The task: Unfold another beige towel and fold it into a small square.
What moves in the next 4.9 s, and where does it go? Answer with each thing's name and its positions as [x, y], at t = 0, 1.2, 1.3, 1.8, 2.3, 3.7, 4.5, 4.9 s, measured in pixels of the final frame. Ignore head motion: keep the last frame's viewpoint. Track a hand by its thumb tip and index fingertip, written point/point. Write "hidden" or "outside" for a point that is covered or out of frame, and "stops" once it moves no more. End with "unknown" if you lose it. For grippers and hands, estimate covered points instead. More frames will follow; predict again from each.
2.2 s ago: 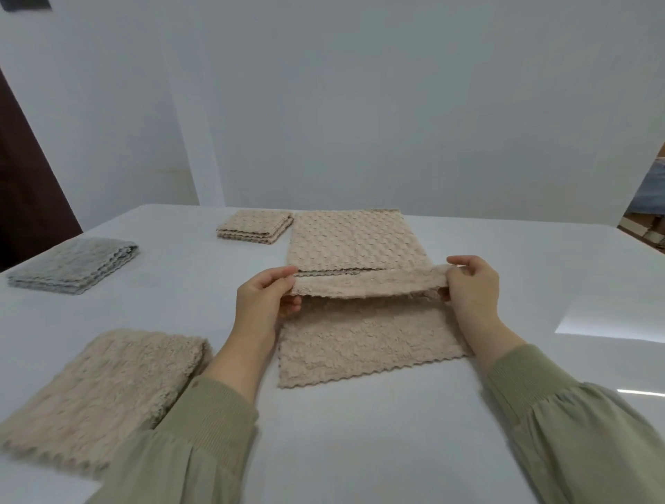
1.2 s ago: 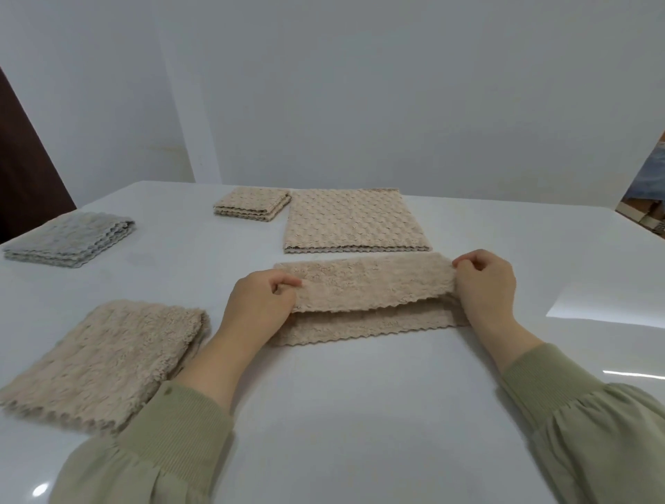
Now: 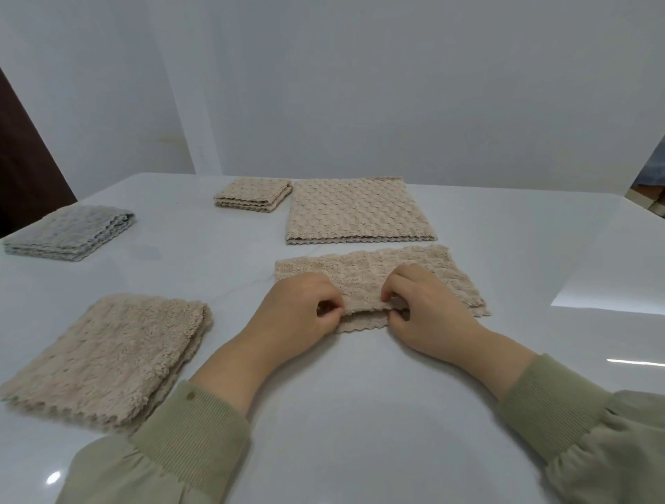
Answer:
beige textured towel: [369, 283] [348, 279] [337, 276] [344, 279] [346, 280] [343, 286] [351, 283] [350, 283]
left hand: [339, 311]/[341, 314] [320, 297]/[318, 299] [309, 297]/[310, 298] [333, 309]/[333, 308] [334, 307]/[333, 317] [325, 270]/[323, 250] [343, 319]/[333, 307] [350, 280]/[337, 252]
right hand: [397, 311]/[388, 303] [380, 303]/[374, 305] [372, 300]/[370, 303] [414, 298]/[398, 297] [428, 307]/[410, 305] [357, 263]/[359, 247] [393, 257]/[404, 248] [403, 249]/[412, 244]

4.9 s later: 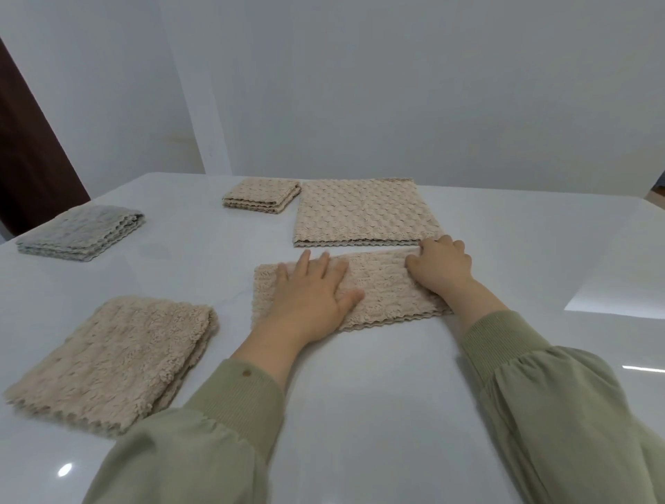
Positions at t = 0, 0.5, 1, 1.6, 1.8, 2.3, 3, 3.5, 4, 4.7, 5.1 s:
beige textured towel: [359, 288] [366, 287] [365, 278] [327, 257] [319, 261] [370, 312] [368, 329] [355, 284] [351, 291] [346, 289] [346, 290]
left hand: [359, 285]/[345, 256] [362, 289]/[345, 257] [350, 268]/[357, 237] [299, 223]/[286, 250] [299, 223]/[290, 248] [317, 238]/[317, 238] [306, 273]/[310, 270] [306, 259]/[308, 255] [303, 261]/[309, 251] [323, 299]/[321, 299] [302, 298]/[309, 296]
right hand: [413, 253]/[423, 248] [407, 245]/[416, 242] [361, 241]/[356, 229] [360, 196]/[368, 232] [335, 250]/[332, 256] [367, 242]/[380, 247] [386, 265]/[384, 265] [380, 254]/[373, 250] [398, 263]/[378, 260] [397, 294]/[379, 282] [395, 299]/[384, 299]

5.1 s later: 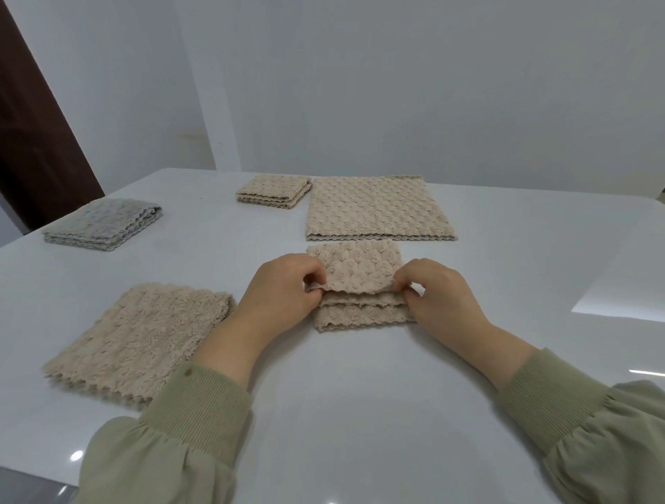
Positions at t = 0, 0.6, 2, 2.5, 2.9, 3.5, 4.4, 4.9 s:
beige textured towel: [359, 281] [361, 281] [366, 280] [368, 281] [370, 283] [353, 291] [376, 288] [379, 290]
left hand: [316, 288]/[324, 285] [319, 289]/[319, 288] [323, 285]/[328, 286] [327, 313]/[336, 311] [354, 307]/[338, 318] [355, 294]/[338, 260] [363, 276]/[354, 247] [365, 276]/[355, 245]
right hand: [406, 291]/[396, 290] [415, 291]/[409, 296] [422, 271]/[419, 281] [432, 287]/[429, 295] [425, 298]/[429, 308] [354, 266]/[349, 252] [393, 256]/[391, 255] [372, 251]/[383, 251]

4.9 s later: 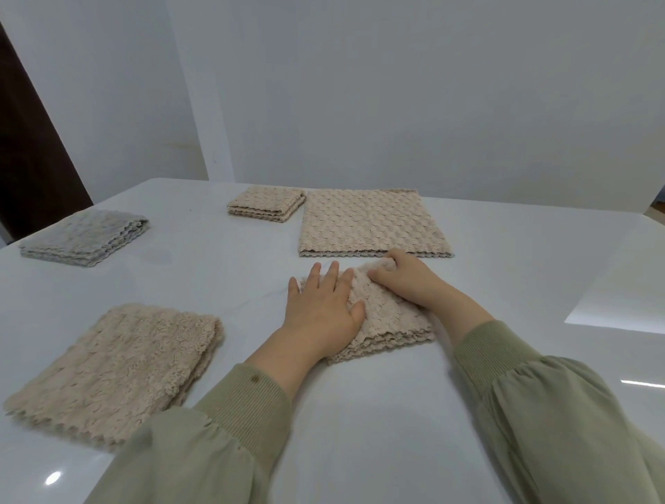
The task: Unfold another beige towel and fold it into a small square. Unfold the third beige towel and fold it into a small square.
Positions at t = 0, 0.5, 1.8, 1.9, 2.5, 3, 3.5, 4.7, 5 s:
beige textured towel: [374, 310] [369, 295] [376, 258] [378, 242] [453, 216] [491, 215] [508, 214] stops
left hand: [360, 296]/[349, 263] [353, 272]/[322, 247] [356, 255]/[341, 233] [358, 245]/[339, 228] [420, 214]/[413, 203] [435, 239]/[428, 221] [428, 234]/[429, 233] [352, 256]/[357, 247] [353, 258]/[356, 238]
right hand: [367, 269]/[378, 269] [384, 263]/[380, 243] [399, 248]/[387, 248] [422, 229]/[399, 230] [467, 208]/[467, 204] [516, 207]/[534, 208] [467, 220]/[478, 204] [389, 258]/[384, 263] [389, 255]/[384, 249]

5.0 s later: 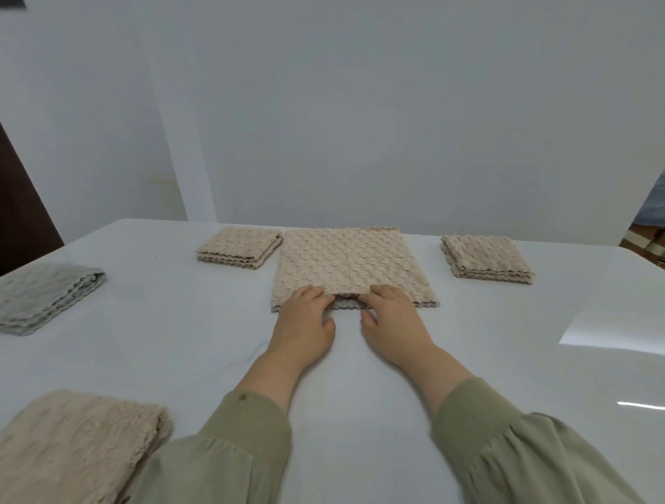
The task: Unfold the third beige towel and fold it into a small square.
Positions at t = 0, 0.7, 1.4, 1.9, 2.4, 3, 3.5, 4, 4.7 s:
beige textured towel: [348, 264] [349, 264] [352, 263] [369, 270] [356, 303] [343, 381] [354, 380] [341, 384] [339, 385]
left hand: [329, 313]/[332, 289] [338, 315]/[334, 284] [330, 295]/[330, 261] [320, 239]/[340, 207] [255, 210]/[277, 200] [293, 343]/[293, 322] [293, 347]/[293, 324] [251, 326]/[253, 309] [250, 330]/[236, 282]
right hand: [369, 309]/[363, 300] [358, 308]/[357, 289] [375, 286]/[383, 250] [415, 210]/[422, 241] [480, 174]/[471, 207] [400, 334]/[414, 322] [445, 342]/[460, 349] [412, 306]/[413, 312] [411, 309]/[399, 287]

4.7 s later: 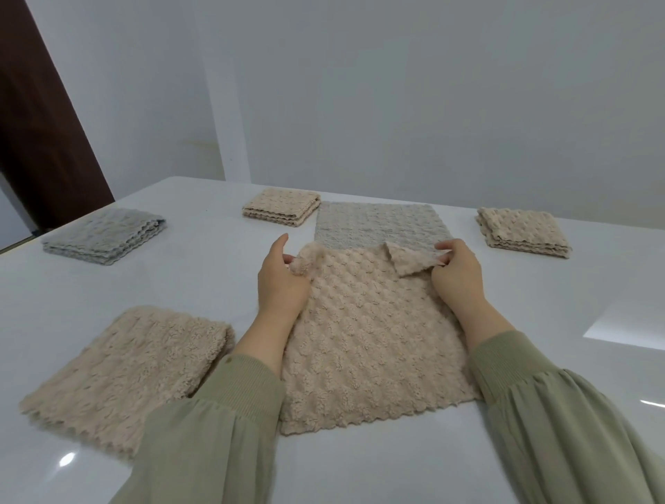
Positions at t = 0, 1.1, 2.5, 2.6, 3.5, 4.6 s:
beige textured towel: [372, 330] [381, 321] [392, 303] [388, 303] [393, 304] [381, 307]
left hand: [297, 275]/[286, 231] [289, 258]/[307, 251] [367, 332]/[362, 316] [370, 340]/[367, 326] [366, 342]/[369, 340] [363, 291]/[352, 265]
right hand: [445, 270]/[434, 249] [456, 242]/[448, 246] [444, 299]/[437, 296] [414, 309]/[415, 311] [456, 335]/[436, 329] [392, 285]/[396, 265]

